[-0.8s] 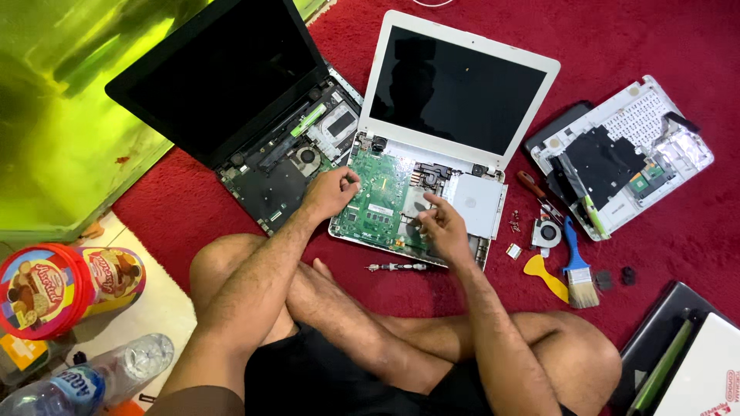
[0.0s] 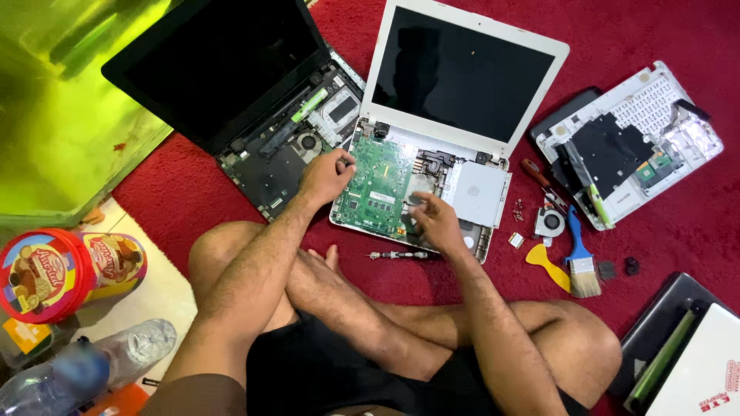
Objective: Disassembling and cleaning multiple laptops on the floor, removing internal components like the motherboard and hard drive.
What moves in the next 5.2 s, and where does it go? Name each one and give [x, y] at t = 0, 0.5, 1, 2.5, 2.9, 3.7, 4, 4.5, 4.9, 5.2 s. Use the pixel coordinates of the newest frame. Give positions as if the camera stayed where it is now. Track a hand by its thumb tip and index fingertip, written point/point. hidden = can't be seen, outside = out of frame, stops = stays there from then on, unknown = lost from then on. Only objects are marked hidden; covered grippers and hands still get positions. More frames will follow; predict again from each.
green laptop motherboard: [377, 187] [377, 187] [376, 188] [407, 204] [437, 203] [404, 184] [403, 191] [403, 215] [417, 212] [401, 219]
black laptop battery with green label: [587, 185] [587, 185] [587, 185] [587, 185] [587, 185] [585, 180] [600, 158] [398, 130] [346, 135] [343, 136]
left hand: [352, 171]/[353, 166] [346, 170]/[349, 155] [343, 170]/[349, 155] [343, 172]/[348, 158] [355, 168]/[360, 160] [370, 176]/[371, 181] [377, 179]/[376, 188] [385, 192]/[381, 193] [394, 195]/[391, 193] [388, 189]/[383, 186]
right hand: [410, 207]/[413, 196] [406, 206]/[414, 188] [420, 203]/[417, 219] [439, 202]/[440, 186] [472, 215]/[478, 198] [578, 180]/[600, 170] [587, 175]/[605, 168] [417, 142]/[411, 123] [344, 153]/[331, 135] [349, 153]/[344, 128]

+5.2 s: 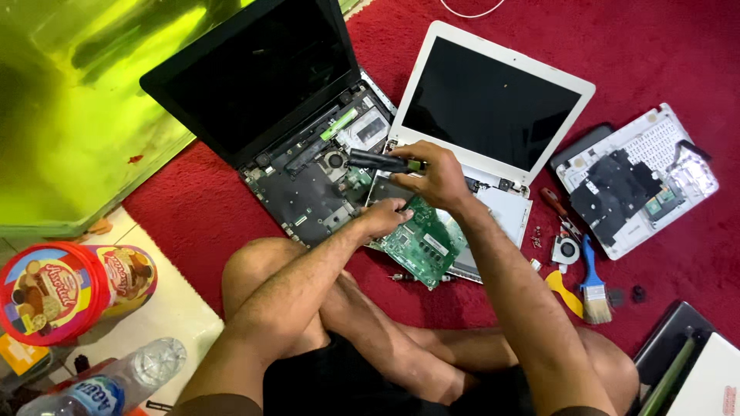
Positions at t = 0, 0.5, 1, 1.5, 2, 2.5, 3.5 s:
green laptop motherboard: [423, 240] [440, 227] [443, 223] [441, 218] [437, 217] [430, 207] [458, 213]
black laptop battery with green label: [393, 164] [352, 178] [345, 173] stops
left hand: [414, 211]/[405, 206] [407, 215]/[397, 218] [398, 215]/[391, 219] [366, 236]/[364, 239] [403, 210]/[402, 214] [403, 199]/[403, 204] [416, 232]/[408, 243]
right hand: [391, 179]/[389, 155] [354, 187]/[339, 170] [348, 191]/[344, 173] [352, 209]/[339, 186] [355, 198]/[350, 173] [468, 250]/[489, 222] [483, 242]/[485, 231]

